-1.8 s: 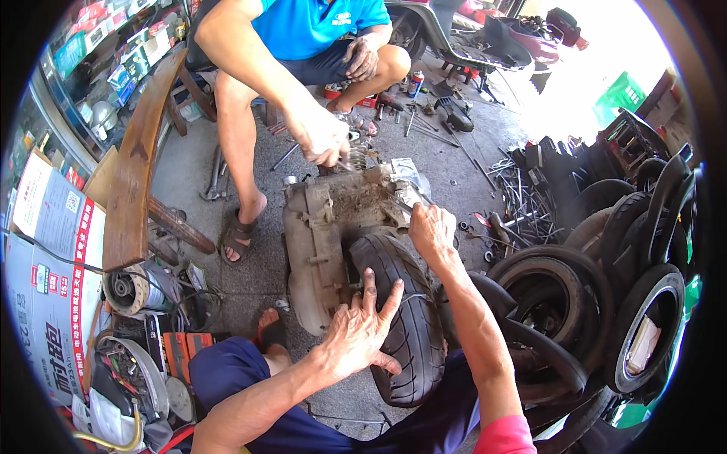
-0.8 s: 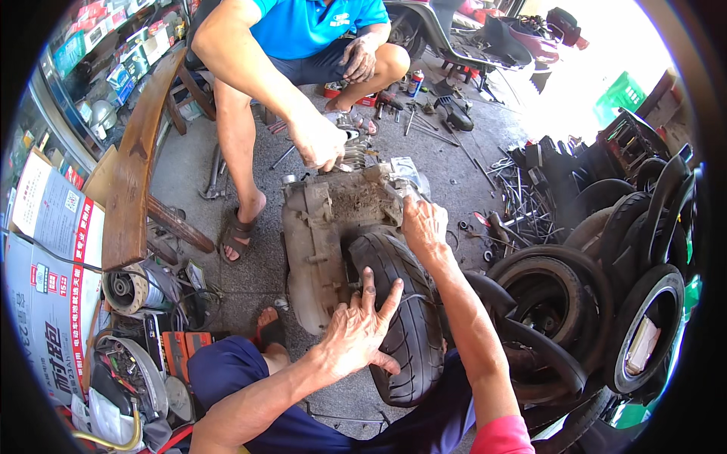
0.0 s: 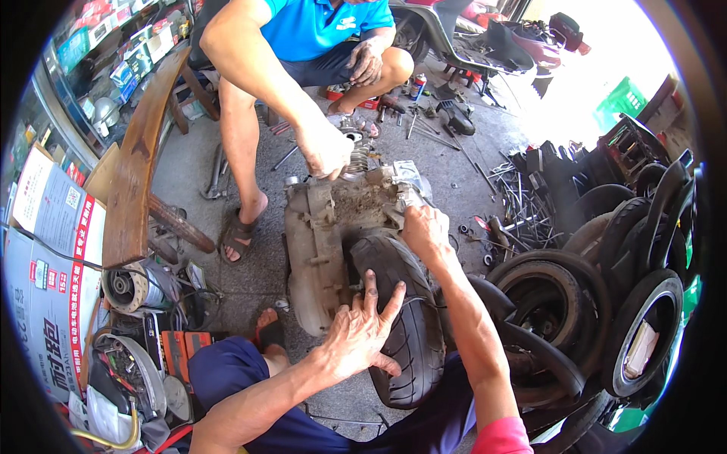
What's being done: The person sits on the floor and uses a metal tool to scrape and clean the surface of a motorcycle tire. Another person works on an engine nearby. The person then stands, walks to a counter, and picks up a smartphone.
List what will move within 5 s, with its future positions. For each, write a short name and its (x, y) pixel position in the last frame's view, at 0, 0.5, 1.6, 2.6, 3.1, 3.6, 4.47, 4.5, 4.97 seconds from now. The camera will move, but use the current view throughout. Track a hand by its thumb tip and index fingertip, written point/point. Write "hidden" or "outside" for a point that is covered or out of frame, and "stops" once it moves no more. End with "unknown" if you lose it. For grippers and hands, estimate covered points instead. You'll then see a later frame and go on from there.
flat silver metal scraper tool: (407, 207) (405, 206) (395, 200) (390, 212) (400, 221) (399, 214) (404, 214) (402, 218) (393, 213)

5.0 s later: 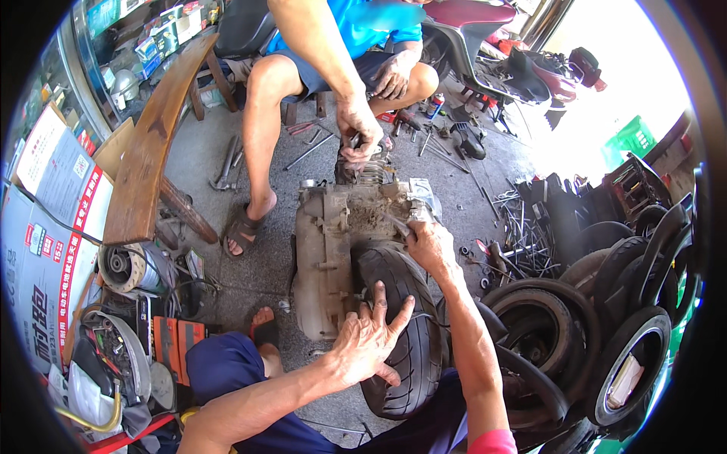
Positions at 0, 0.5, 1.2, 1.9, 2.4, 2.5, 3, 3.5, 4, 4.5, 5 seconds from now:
flat silver metal scraper tool: (404, 228) (416, 251) (395, 291) stops
right hand: (412, 235)/(410, 229) (430, 262)/(429, 257) (406, 325)/(417, 303) stops

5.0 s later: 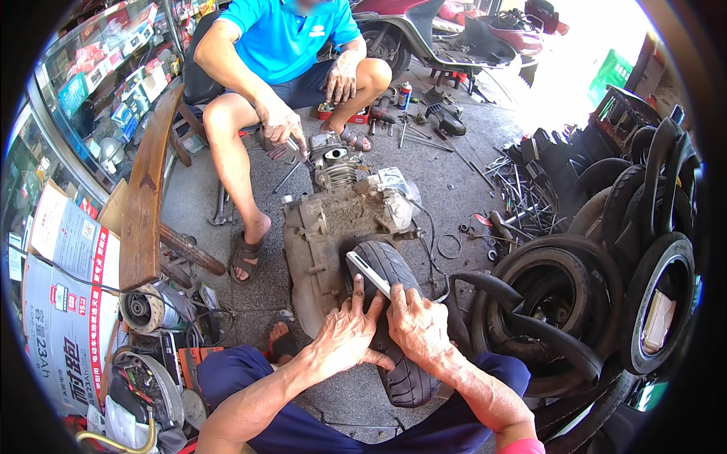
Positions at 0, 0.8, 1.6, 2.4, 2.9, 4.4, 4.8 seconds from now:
flat silver metal scraper tool: (375, 277) (375, 277) (384, 229) (386, 229) (413, 278) (395, 278) (394, 278)
left hand: (393, 370)/(377, 287) (393, 370)/(378, 287) (394, 366)/(384, 281) (394, 363)/(392, 280) (389, 367)/(381, 282) (378, 371)/(380, 284) (385, 370)/(378, 283)
right hand: (393, 308)/(399, 287) (394, 307)/(400, 288) (396, 244)/(401, 240) (401, 237)/(404, 236) (426, 292)/(435, 295) (410, 313)/(415, 292) (412, 310)/(415, 293)

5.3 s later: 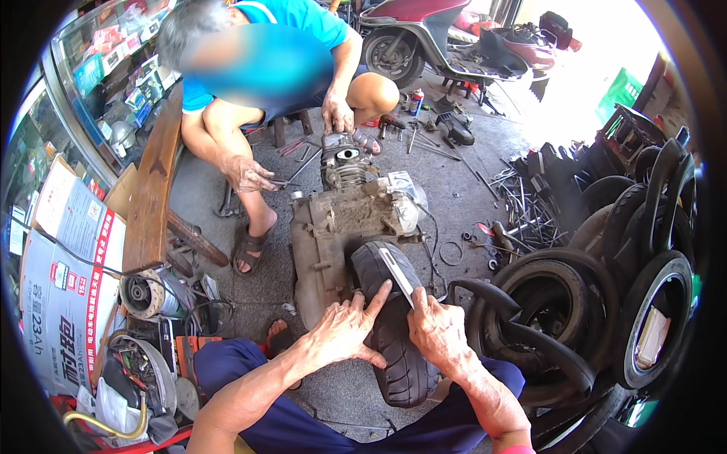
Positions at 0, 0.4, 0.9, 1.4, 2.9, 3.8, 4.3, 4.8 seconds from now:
flat silver metal scraper tool: (401, 278) (400, 278) (400, 278) (400, 278) (400, 277) (399, 278) (399, 279) (445, 278)
left hand: (385, 367)/(384, 283) (383, 368)/(385, 282) (384, 368)/(385, 282) (383, 368)/(385, 282) (382, 369)/(385, 282) (384, 368)/(384, 283) (384, 368)/(385, 283) (371, 354)/(376, 279)
right hand: (414, 312)/(419, 291) (415, 312)/(419, 291) (416, 312)/(420, 291) (415, 313)/(420, 291) (416, 313)/(420, 293) (416, 313)/(420, 292) (416, 312)/(419, 292) (453, 295)/(456, 293)

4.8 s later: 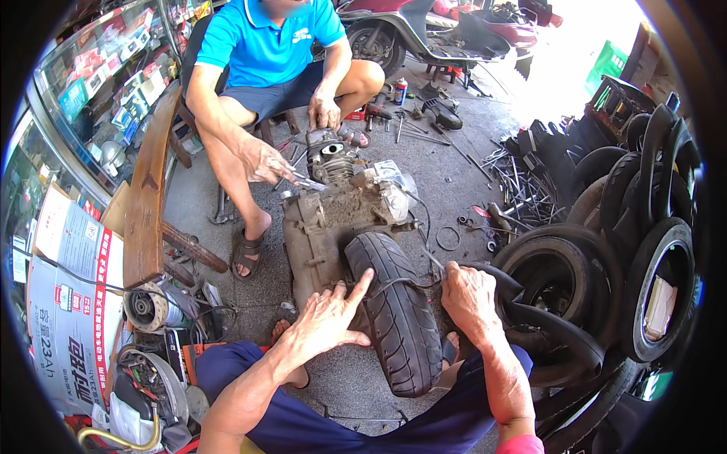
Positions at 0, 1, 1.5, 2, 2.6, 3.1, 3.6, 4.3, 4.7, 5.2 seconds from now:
flat silver metal scraper tool: (437, 263) (396, 266) stops
left hand: (370, 346)/(367, 270) (360, 331)/(364, 271) (365, 338)/(364, 272) (369, 348)/(364, 271) (368, 348)/(365, 271) (370, 353)/(364, 271) (376, 362)/(364, 271) (379, 359)/(365, 271) (378, 357)/(364, 270) (379, 348)/(364, 270)
right hand: (447, 279)/(451, 277) (415, 296)/(419, 288) (416, 302)/(418, 282) stops

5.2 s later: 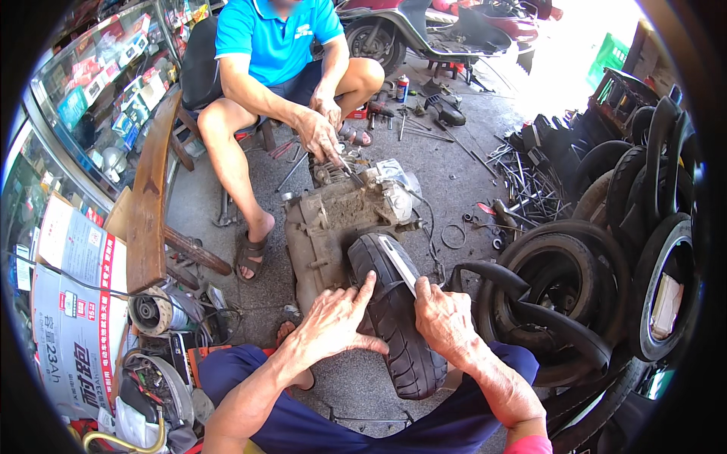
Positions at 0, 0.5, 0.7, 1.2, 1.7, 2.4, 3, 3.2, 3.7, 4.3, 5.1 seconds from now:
flat silver metal scraper tool: (403, 268) (356, 282) (311, 258) (310, 282) (337, 258) (345, 299) (347, 300) (347, 300) (348, 301) (335, 237) (350, 281)
left hand: (383, 351)/(367, 272) (366, 290)/(371, 288) (319, 267)/(328, 269) (312, 295)/(315, 299) (339, 274)/(344, 281) (355, 322)/(345, 325) (358, 325)/(344, 330) (359, 327)/(344, 330) (359, 328)/(344, 331) (344, 255)/(341, 260) (362, 299)/(362, 302)
right hand: (422, 303)/(424, 284) (384, 320)/(393, 318) (379, 324)/(388, 321) (383, 328)/(387, 325) (384, 326)/(388, 323) (389, 306)/(400, 271) unknown

